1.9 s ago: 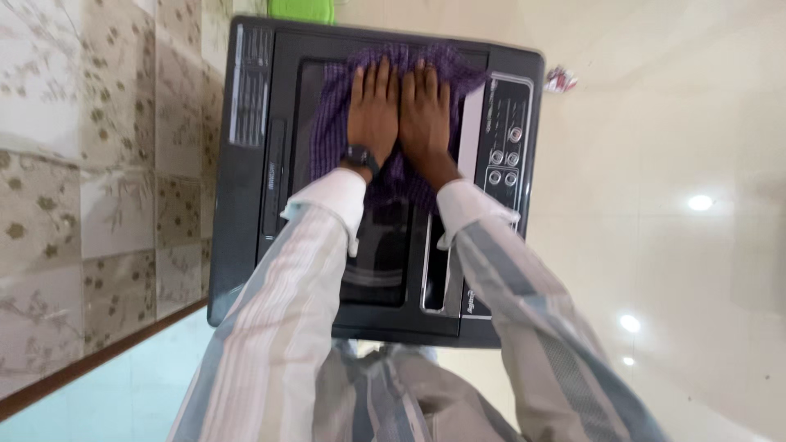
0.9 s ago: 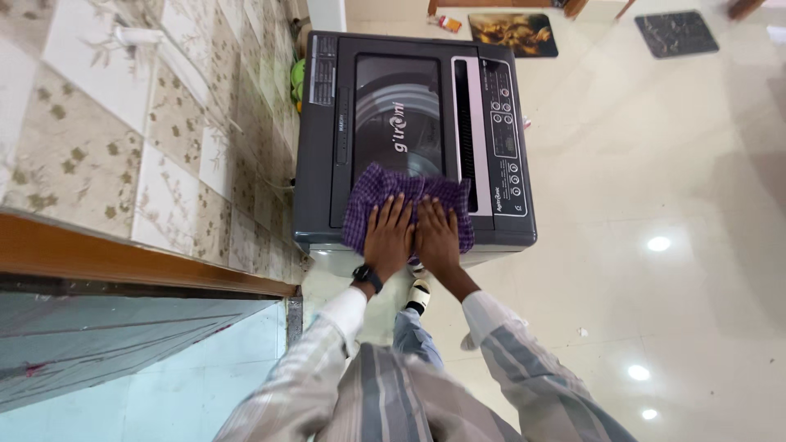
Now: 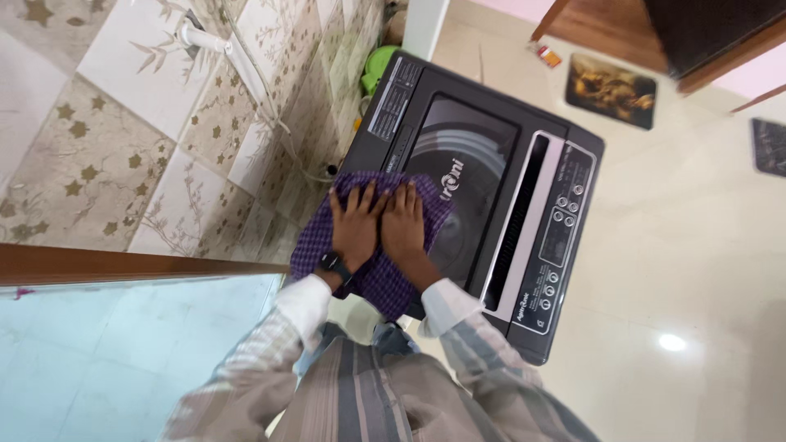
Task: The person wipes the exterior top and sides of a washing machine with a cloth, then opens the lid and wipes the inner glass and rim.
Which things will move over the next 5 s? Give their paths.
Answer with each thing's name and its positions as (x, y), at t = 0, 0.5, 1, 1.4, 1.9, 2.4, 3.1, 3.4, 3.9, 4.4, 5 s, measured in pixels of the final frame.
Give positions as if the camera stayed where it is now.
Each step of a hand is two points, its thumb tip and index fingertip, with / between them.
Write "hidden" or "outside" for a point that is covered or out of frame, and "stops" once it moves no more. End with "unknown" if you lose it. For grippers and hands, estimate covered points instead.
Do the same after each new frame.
purple checkered cloth: (372, 239) (409, 151) (405, 153) (375, 246) (373, 272) (416, 226) (455, 130) (434, 170) (390, 281) (447, 293) (492, 204)
left hand: (376, 216)/(385, 190) (414, 133)/(420, 110) (404, 145)/(408, 121) (368, 246)/(375, 220) (372, 306)/(378, 261) (426, 236)/(431, 192) (471, 107)/(450, 84) (449, 161)/(441, 123) (403, 283)/(401, 247) (467, 299)/(469, 263) (512, 202)/(522, 173)
right hand: (389, 213)/(393, 190) (419, 136)/(426, 120) (420, 154)/(428, 129) (387, 257)/(394, 231) (365, 311)/(391, 268) (402, 253)/(442, 192) (450, 129)/(484, 107) (434, 187)/(458, 172) (385, 333)/(411, 310) (474, 312)/(501, 299) (515, 213)/(525, 193)

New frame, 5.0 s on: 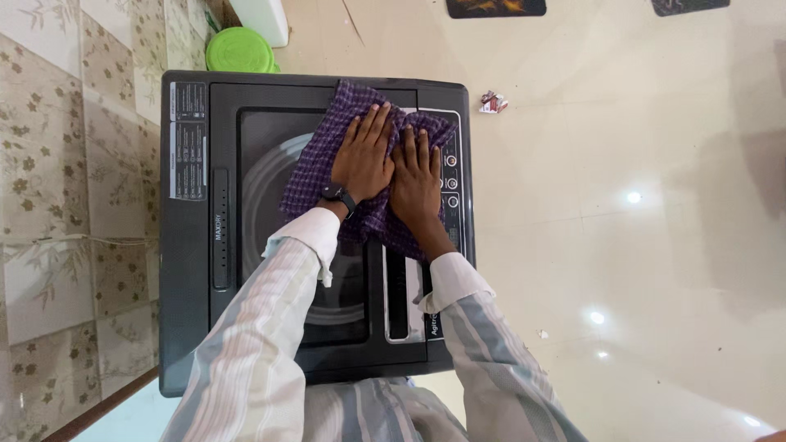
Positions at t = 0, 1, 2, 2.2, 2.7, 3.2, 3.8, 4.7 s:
purple checkered cloth: (366, 166) (345, 116) (355, 321) (348, 322) (251, 351) (330, 325) (215, 294) (240, 296)
left hand: (388, 156)/(387, 118) (350, 87)/(330, 61) (372, 350)/(359, 324) (326, 359)/(331, 330) (232, 352)/(209, 331) (322, 363)/(304, 330) (206, 276)/(171, 245) (214, 300)/(177, 278)
right hand: (394, 168)/(398, 140) (362, 91)/(360, 57) (378, 344)/(378, 310) (369, 362)/(355, 320) (319, 378)/(277, 361) (359, 363)/(344, 319) (220, 303)/(217, 253) (234, 321)/(238, 277)

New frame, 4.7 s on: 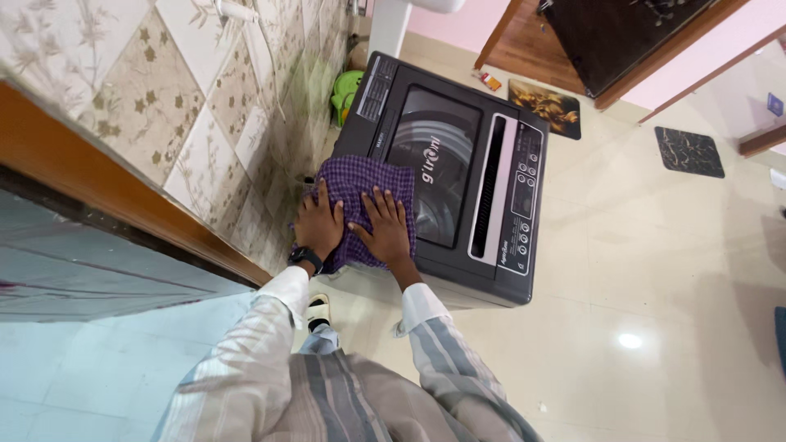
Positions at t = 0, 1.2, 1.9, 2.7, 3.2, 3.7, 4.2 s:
purple checkered cloth: (361, 209) (395, 225) (379, 270) (318, 174) (334, 250) (413, 240) (423, 255)
left hand: (343, 205)/(322, 181) (412, 219)/(407, 212) (362, 278)/(357, 268) (308, 160)/(283, 135) (319, 242)/(303, 228) (397, 243)/(391, 225) (414, 259)/(405, 248)
right hand: (350, 226)/(366, 194) (437, 224)/(446, 232) (394, 283)/(409, 277) (339, 188)/(345, 166) (350, 271)/(349, 259) (443, 265)/(460, 256) (457, 255)/(480, 250)

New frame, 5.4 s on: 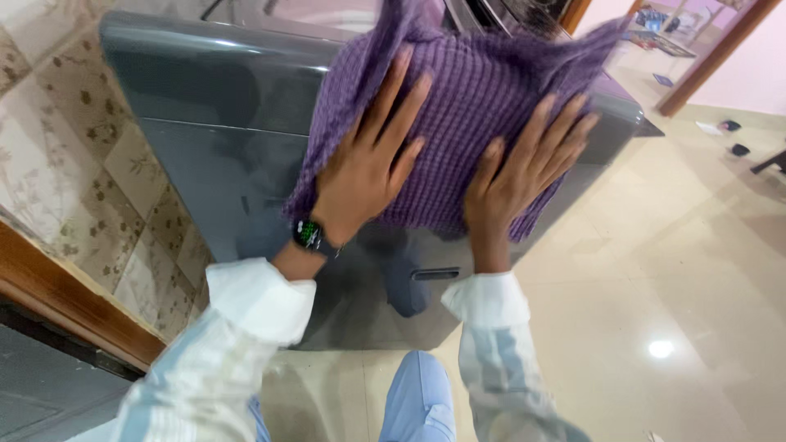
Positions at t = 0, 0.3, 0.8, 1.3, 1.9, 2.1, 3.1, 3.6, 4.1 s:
purple checkered cloth: (448, 126) (369, 289) (402, 89) (360, 257) (431, 104) (408, 238) (402, 277) (519, 114) (454, 306)
left hand: (413, 148)/(412, 95) (345, 296)/(335, 286) (372, 47)/(352, 13) (343, 259)/(330, 242) (378, 127)/(365, 79) (368, 250)/(361, 230) (376, 281)/(369, 266) (493, 132)/(494, 116) (447, 319)/(462, 304)
right hand: (501, 143)/(547, 108) (401, 287)/(421, 265) (454, 60)/(485, 19) (387, 265)/(392, 250) (473, 136)/(505, 93) (433, 254)/(460, 237) (432, 279)/(449, 263) (552, 142)/(583, 110) (461, 305)/(474, 297)

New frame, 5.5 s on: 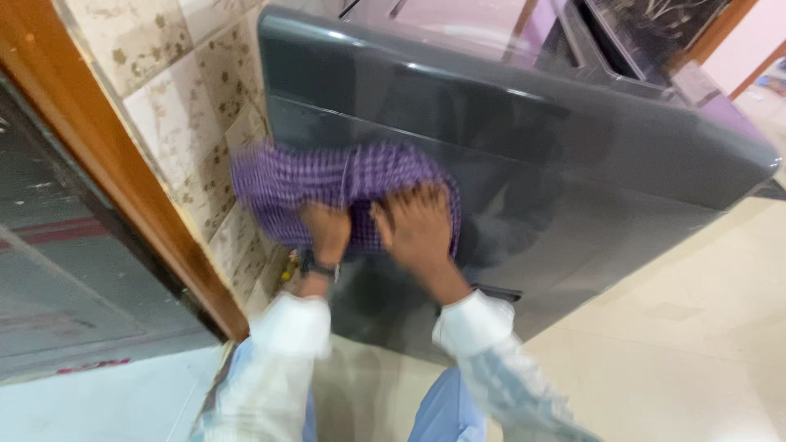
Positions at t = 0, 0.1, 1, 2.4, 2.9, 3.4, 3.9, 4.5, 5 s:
purple checkered cloth: (346, 193) (351, 105) (331, 196) (517, 207) (570, 183) (593, 182) (576, 103) (545, 123) (541, 187)
left hand: (339, 190)/(329, 177) (331, 112)/(309, 89) (345, 216)/(297, 192) (536, 234)/(524, 200) (590, 214)/(595, 190) (590, 188)/(592, 169) (571, 97)/(575, 83) (558, 115)/(548, 96) (576, 210)/(577, 185)
right hand: (375, 213)/(389, 195) (377, 123)/(401, 91) (374, 245)/(377, 220) (597, 242)/(623, 230) (611, 209)/(641, 197) (611, 184)/(641, 178) (575, 99)/(599, 87) (558, 135)/(556, 129) (591, 233)/(590, 219)

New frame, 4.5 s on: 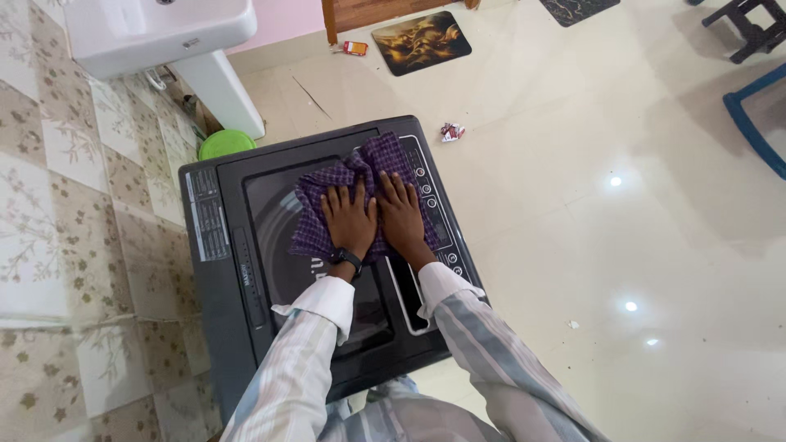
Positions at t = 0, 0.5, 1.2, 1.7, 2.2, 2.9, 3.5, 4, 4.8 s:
purple checkered cloth: (366, 203) (377, 320) (369, 282) (354, 205) (358, 244) (372, 329) (373, 312) (348, 215) (346, 241)
left hand: (372, 198)/(357, 177) (399, 350)/(395, 322) (392, 287)/(380, 265) (368, 200)/(353, 186) (373, 249)/(362, 228) (388, 355)/(379, 326) (396, 307)/(382, 283) (362, 211)/(349, 194) (368, 240)/(349, 219)
right hand: (380, 206)/(378, 192) (417, 336)/(416, 317) (386, 269)/(393, 244) (362, 186)/(365, 158) (380, 252)/(371, 219) (410, 332)/(411, 306) (401, 298)/(399, 276) (364, 205)/(364, 189) (379, 237)/(377, 214)

